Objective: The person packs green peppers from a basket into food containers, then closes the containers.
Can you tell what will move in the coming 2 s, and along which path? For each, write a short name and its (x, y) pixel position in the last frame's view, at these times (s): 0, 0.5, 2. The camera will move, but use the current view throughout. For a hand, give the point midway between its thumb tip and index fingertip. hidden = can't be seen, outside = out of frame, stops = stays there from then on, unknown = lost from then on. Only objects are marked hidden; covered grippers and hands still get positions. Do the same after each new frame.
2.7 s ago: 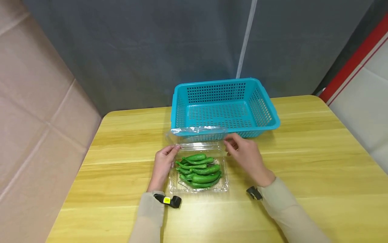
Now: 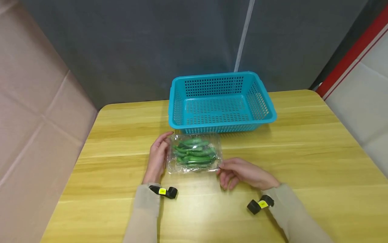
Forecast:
left hand: (170, 137) (166, 142) (171, 169)

